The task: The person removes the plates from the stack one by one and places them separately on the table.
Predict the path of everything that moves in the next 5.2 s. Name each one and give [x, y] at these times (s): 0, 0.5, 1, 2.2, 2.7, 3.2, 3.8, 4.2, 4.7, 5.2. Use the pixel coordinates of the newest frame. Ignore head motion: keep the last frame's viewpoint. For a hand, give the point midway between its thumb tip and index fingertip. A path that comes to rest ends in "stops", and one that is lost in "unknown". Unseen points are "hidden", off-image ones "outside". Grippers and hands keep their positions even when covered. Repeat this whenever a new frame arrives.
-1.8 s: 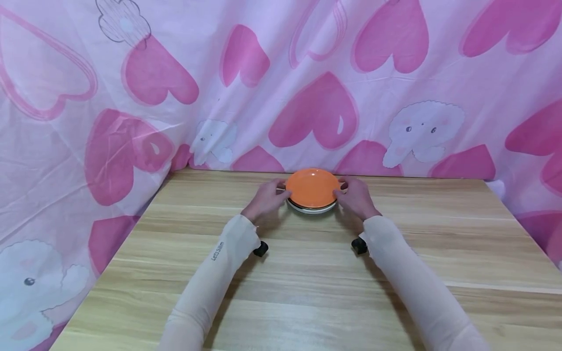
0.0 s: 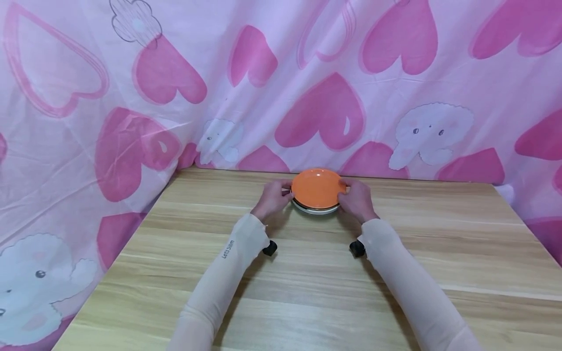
orange plate: [318, 188] [320, 189] [320, 188] [325, 185] [328, 184] [332, 184] [337, 184] [339, 184] [345, 185] [355, 188]
right hand: [342, 187] [345, 186] [347, 185] [352, 184] [355, 183] [358, 183] [365, 182] [368, 182] [373, 185] [383, 187]

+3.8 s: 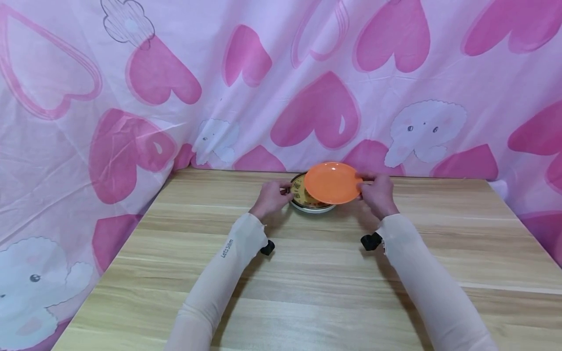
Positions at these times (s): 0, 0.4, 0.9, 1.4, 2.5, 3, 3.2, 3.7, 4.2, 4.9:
orange plate: [333, 182] [335, 183] [341, 184] [350, 186] [368, 186] [373, 187] [376, 189] [375, 194] [374, 196] [377, 198]
right hand: [360, 180] [363, 180] [369, 183] [378, 185] [397, 186] [402, 186] [406, 188] [405, 193] [403, 195] [402, 202]

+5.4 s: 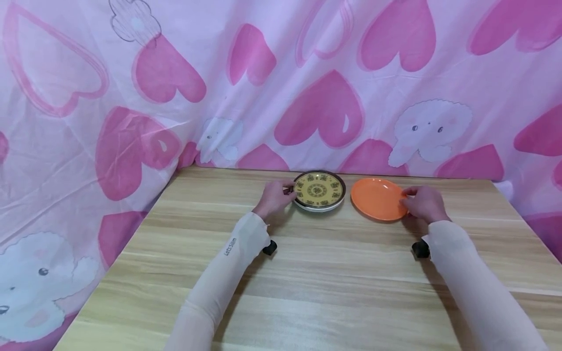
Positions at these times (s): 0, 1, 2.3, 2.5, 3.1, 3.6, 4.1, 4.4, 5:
yellow patterned plate with dark rim: [319, 189] [319, 189] [320, 191] [320, 190] [321, 189] [323, 188] [324, 188] [325, 189] [334, 196]
right hand: [406, 199] [347, 185] [346, 188] [346, 188] [348, 187] [349, 184] [351, 185] [352, 185] [359, 191]

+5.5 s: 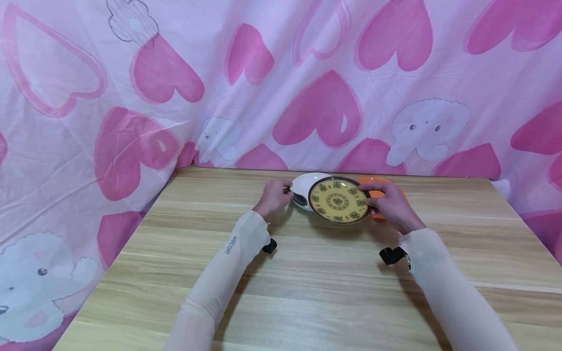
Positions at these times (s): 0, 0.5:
yellow patterned plate with dark rim: [339, 200] [351, 208]
right hand: [365, 194] [378, 203]

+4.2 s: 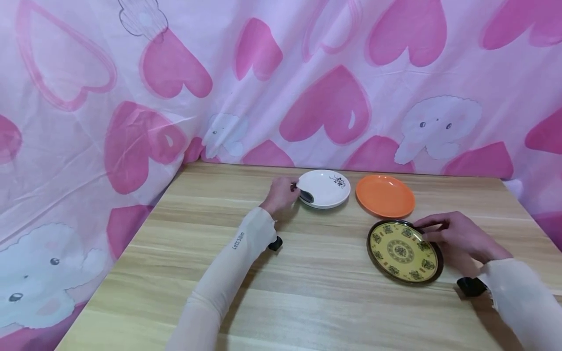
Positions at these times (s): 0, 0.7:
right hand: [420, 232] [370, 184]

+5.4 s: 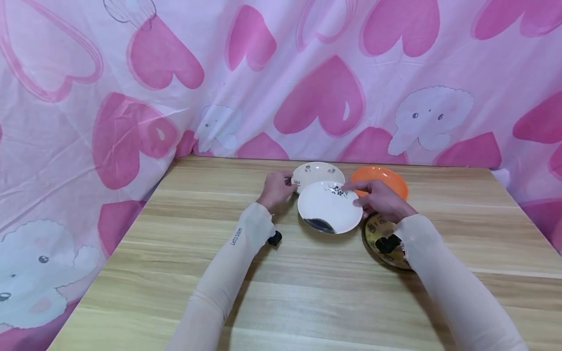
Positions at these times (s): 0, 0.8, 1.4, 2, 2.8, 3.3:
white plate with black markings: [330, 207] [331, 221] [331, 227] [329, 229] stops
right hand: [351, 196] [347, 208] [346, 211] [344, 213] [342, 213] [342, 206]

